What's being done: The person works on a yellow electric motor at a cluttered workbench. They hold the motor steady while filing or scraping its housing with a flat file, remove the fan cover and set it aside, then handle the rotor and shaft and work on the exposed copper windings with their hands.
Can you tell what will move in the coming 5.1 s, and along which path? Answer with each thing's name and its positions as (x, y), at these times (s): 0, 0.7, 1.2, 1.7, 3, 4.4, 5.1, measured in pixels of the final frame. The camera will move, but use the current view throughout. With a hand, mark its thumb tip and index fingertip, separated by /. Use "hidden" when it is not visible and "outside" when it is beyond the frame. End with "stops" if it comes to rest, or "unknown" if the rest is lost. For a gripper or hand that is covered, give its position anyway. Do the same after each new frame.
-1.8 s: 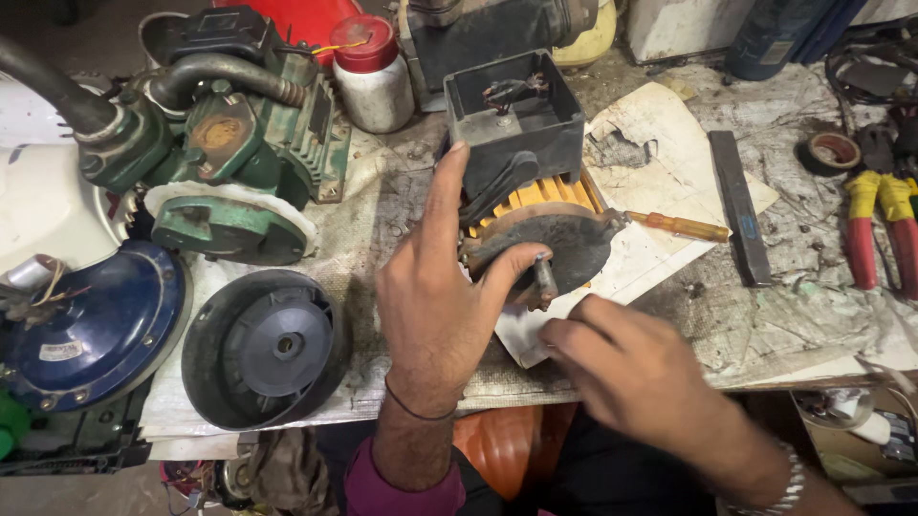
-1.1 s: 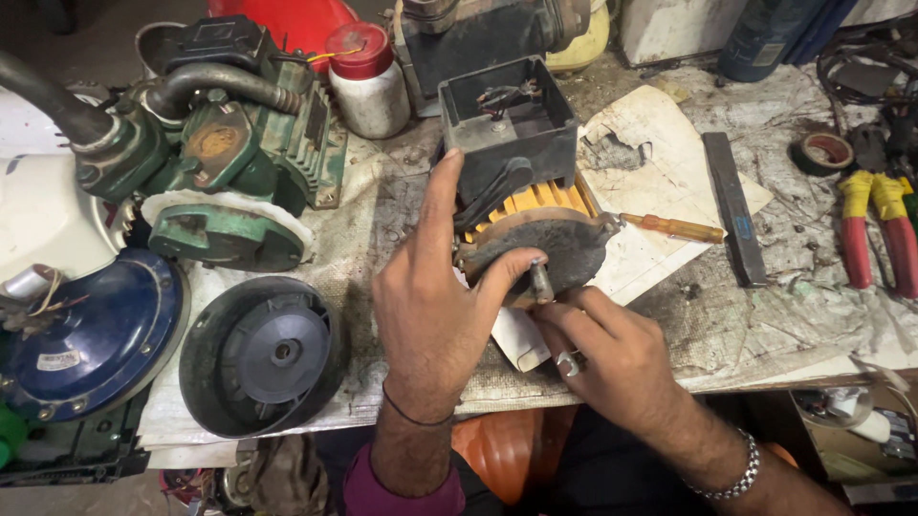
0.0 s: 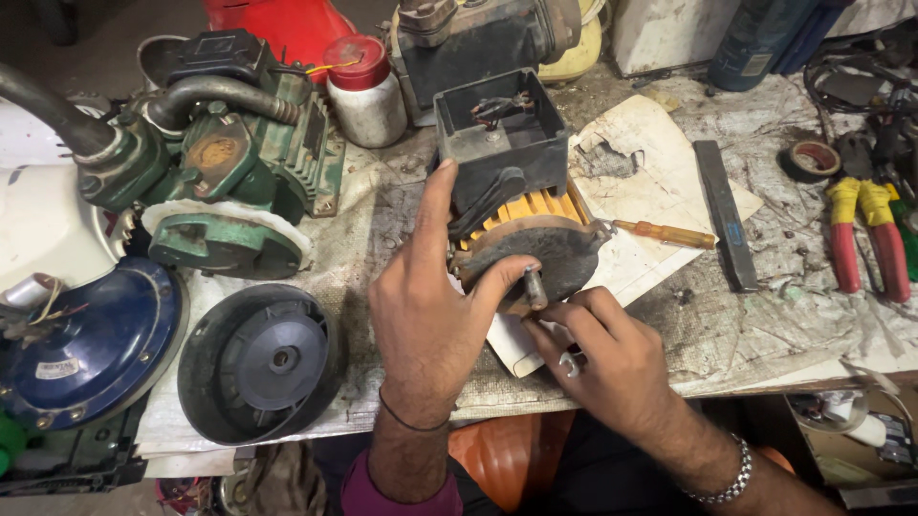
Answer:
yellow electric motor with black terminal box and pump head: (505, 163) (505, 163) (505, 163) (505, 163) (505, 163) (498, 167) (504, 189)
small steel wrench: (565, 351) (552, 356) (550, 359) (542, 361) (542, 362) (834, 226) (767, 249)
left hand: (536, 264)/(443, 161) (536, 266)/(444, 162) (535, 264)/(443, 163) (535, 265)/(444, 162) (535, 265)/(444, 165) (520, 285)/(429, 183) (480, 322)/(448, 287)
right hand: (542, 332)/(550, 310) (540, 341)/(533, 311) (540, 340)/(538, 312) (552, 355)/(533, 323) (549, 356)/(532, 330) (804, 253)/(823, 240) (766, 266)/(772, 233)

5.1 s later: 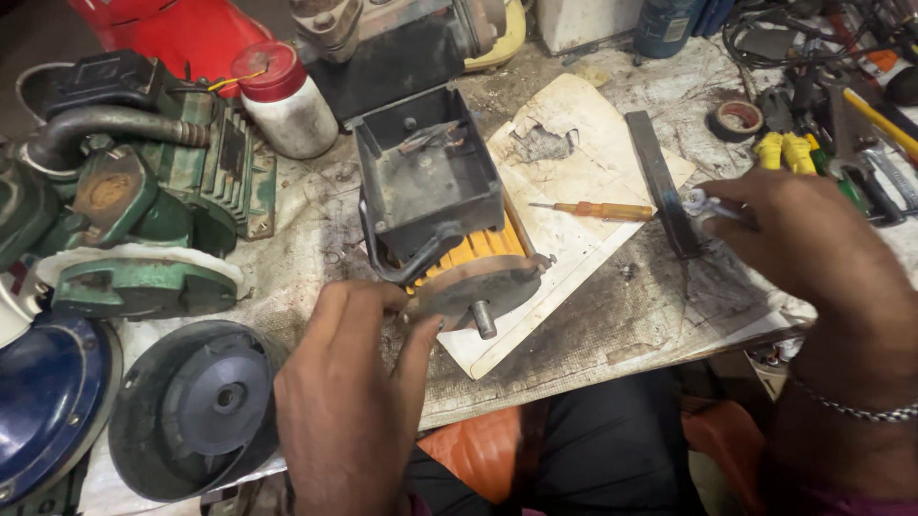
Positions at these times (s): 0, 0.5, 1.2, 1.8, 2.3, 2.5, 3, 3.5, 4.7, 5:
yellow electric motor with black terminal box and pump head: (433, 189) (437, 183) (437, 183) (450, 176) (447, 176) (456, 184) (482, 174) (484, 163) (480, 176) (479, 177)
flat metal file: (663, 183) (659, 176) (670, 167) (638, 141) (611, 190) (621, 184) (777, 88) (486, 299) (477, 299) (471, 304)
small steel wrench: (711, 209) hidden hidden (735, 246) stops
stained white paper sheet: (559, 222) (559, 222) (559, 222) (559, 222) (559, 222) (573, 221) (574, 240) (569, 232) stops
left hand: (435, 326)/(396, 296) (458, 322)/(411, 308) (549, 293)/(419, 194) (549, 250)/(469, 211) (526, 192)/(465, 223) (518, 216)/(451, 244) (430, 200)/(388, 198) (482, 345)/(344, 191) (463, 326)/(362, 222) (463, 323)/(360, 220)
right hand: (713, 226)/(714, 193) (659, 237)/(685, 206) (673, 213)/(701, 192) (623, 215)/(633, 211) (625, 224)/(640, 194) (634, 220)/(657, 198) (738, 154)/(753, 148) (550, 332)/(536, 311) (541, 336)/(533, 323) (532, 346)/(527, 328)

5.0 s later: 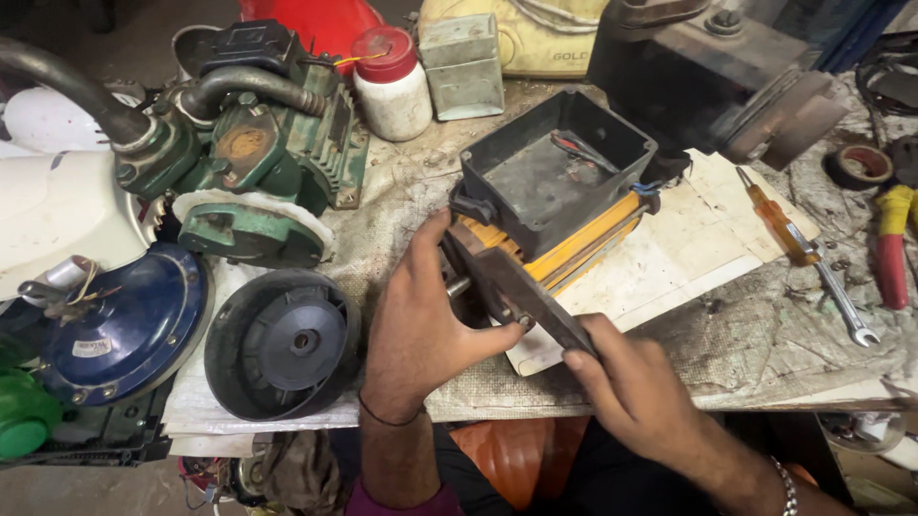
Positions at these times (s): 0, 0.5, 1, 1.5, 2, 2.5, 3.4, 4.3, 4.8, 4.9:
flat metal file: (541, 307) (592, 337) (626, 294) (587, 304) (762, 327) (543, 304) (761, 296) (536, 308) (781, 305) (573, 327)
right hand: (582, 362)/(578, 344) (609, 371)/(603, 348) (624, 351)/(611, 337) (616, 358)/(607, 348) (666, 379)/(654, 348) (591, 367)/(584, 349) (668, 362)/(644, 340) (598, 364)/(591, 356) (674, 347)/(632, 342) (623, 348)/(605, 353)

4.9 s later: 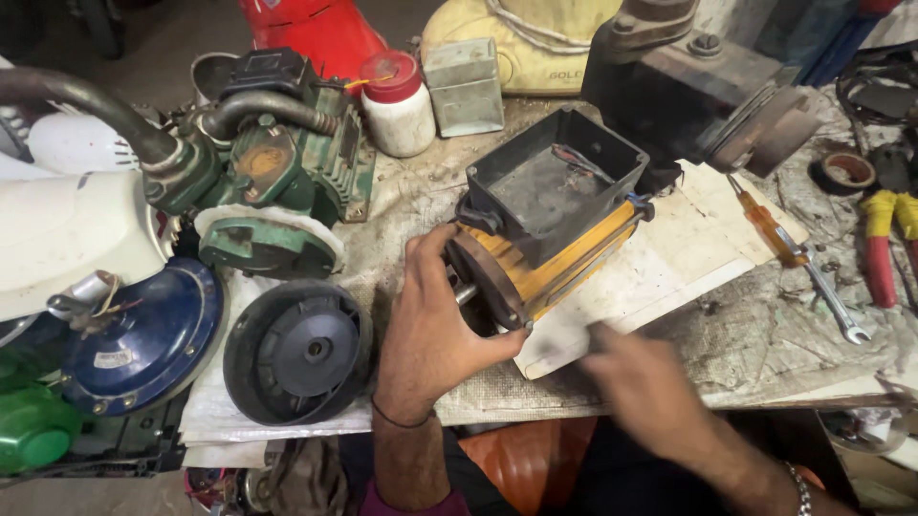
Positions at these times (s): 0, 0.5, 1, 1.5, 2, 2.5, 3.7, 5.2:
flat metal file: (577, 334) (647, 303) (703, 323) (542, 306) (801, 333) (540, 299) (631, 368) (783, 340)
right hand: (627, 353)/(608, 359) (632, 356)/(614, 347) (655, 353)/(630, 345) (610, 363)/(604, 362) (674, 357)/(635, 354) (604, 365)/(603, 354) (653, 403)/(655, 369) (699, 372)/(702, 358)

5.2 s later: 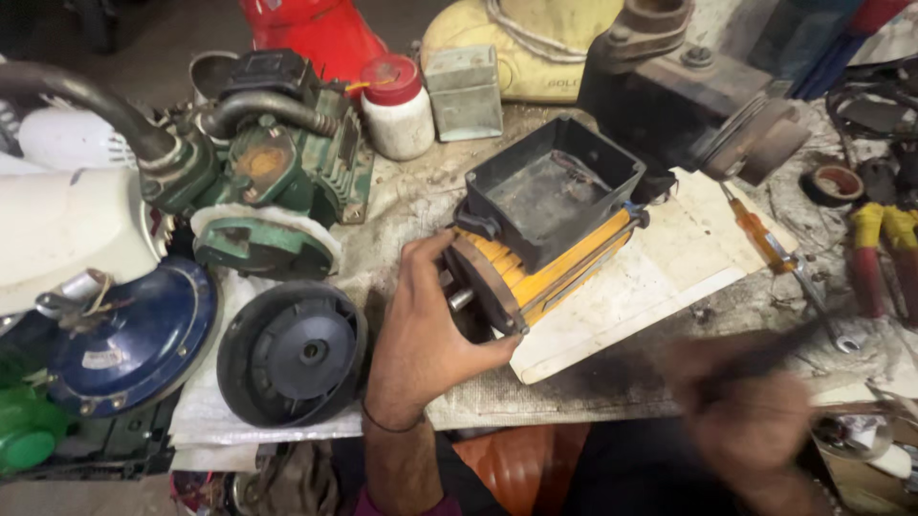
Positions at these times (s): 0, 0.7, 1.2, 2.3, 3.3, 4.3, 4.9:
flat metal file: (775, 348) (768, 342) (529, 317) (679, 251) (675, 252) (680, 339) (773, 217)
stained white paper sheet: (641, 267) (641, 267) (641, 267) (641, 267) (641, 267) (627, 251) (527, 270)
left hand: (519, 337)/(444, 234) (520, 338)/(443, 234) (515, 339)/(442, 234) (527, 341)/(445, 238) (556, 367)/(430, 253) (576, 61)/(570, 28) (488, 75)/(440, 58)
right hand: (692, 379)/(695, 365) (693, 352)/(678, 344) (586, 374)/(608, 380) (693, 280)/(718, 256) (679, 288)/(706, 270) (610, 395)/(651, 363) (704, 276)/(729, 285)

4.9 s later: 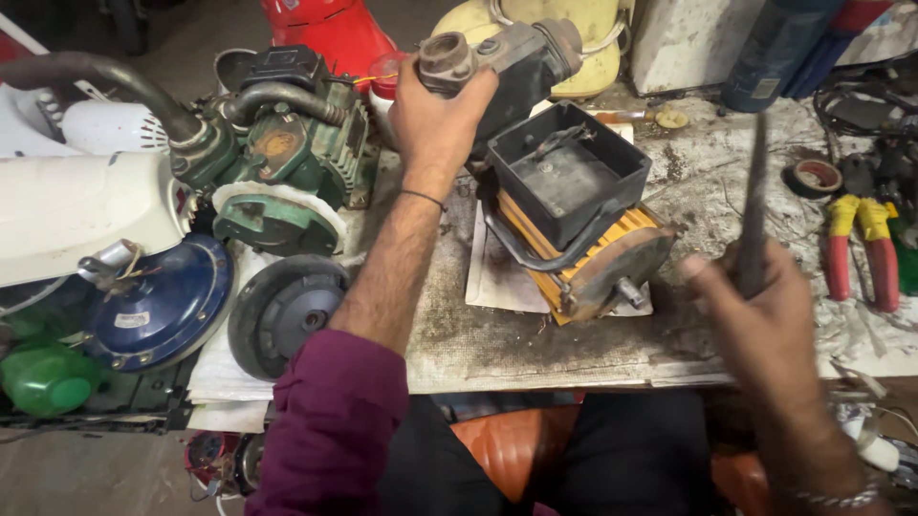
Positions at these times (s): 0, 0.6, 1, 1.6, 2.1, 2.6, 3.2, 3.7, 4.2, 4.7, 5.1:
yellow electric motor with black terminal box and pump head: (556, 189) (555, 192) (561, 198) (520, 193) (527, 189) (509, 192) (502, 193) (507, 197) (533, 185) stops
flat metal file: (755, 208) (602, 93) (593, 99) (722, 148) (782, 211) (730, 198) (671, 273) (674, 256) (666, 229) (774, 270) (838, 352)
stained white paper sheet: (524, 258) (510, 253) (511, 255) (502, 274) (515, 275) stops
left hand: (487, 72)/(443, 56) (494, 85)/(443, 60) (498, 91)/(413, 52) (430, 210)/(333, 188) (473, 228)/(333, 214) (518, 260)/(508, 211) (481, 163)/(402, 53) (420, 255)/(297, 215) (472, 237)/(335, 193) (479, 243)/(341, 205) (481, 240)/(349, 200)
right hand: (689, 264)/(713, 274) (607, 110)/(599, 90) (605, 114)/(589, 86) (763, 174)/(774, 171) (762, 290)/(788, 243) (693, 270)/(724, 218) (665, 306)/(697, 259) (673, 303)/(704, 257) (657, 322)/(698, 255) (702, 318)/(764, 278) (687, 320)/(762, 278)

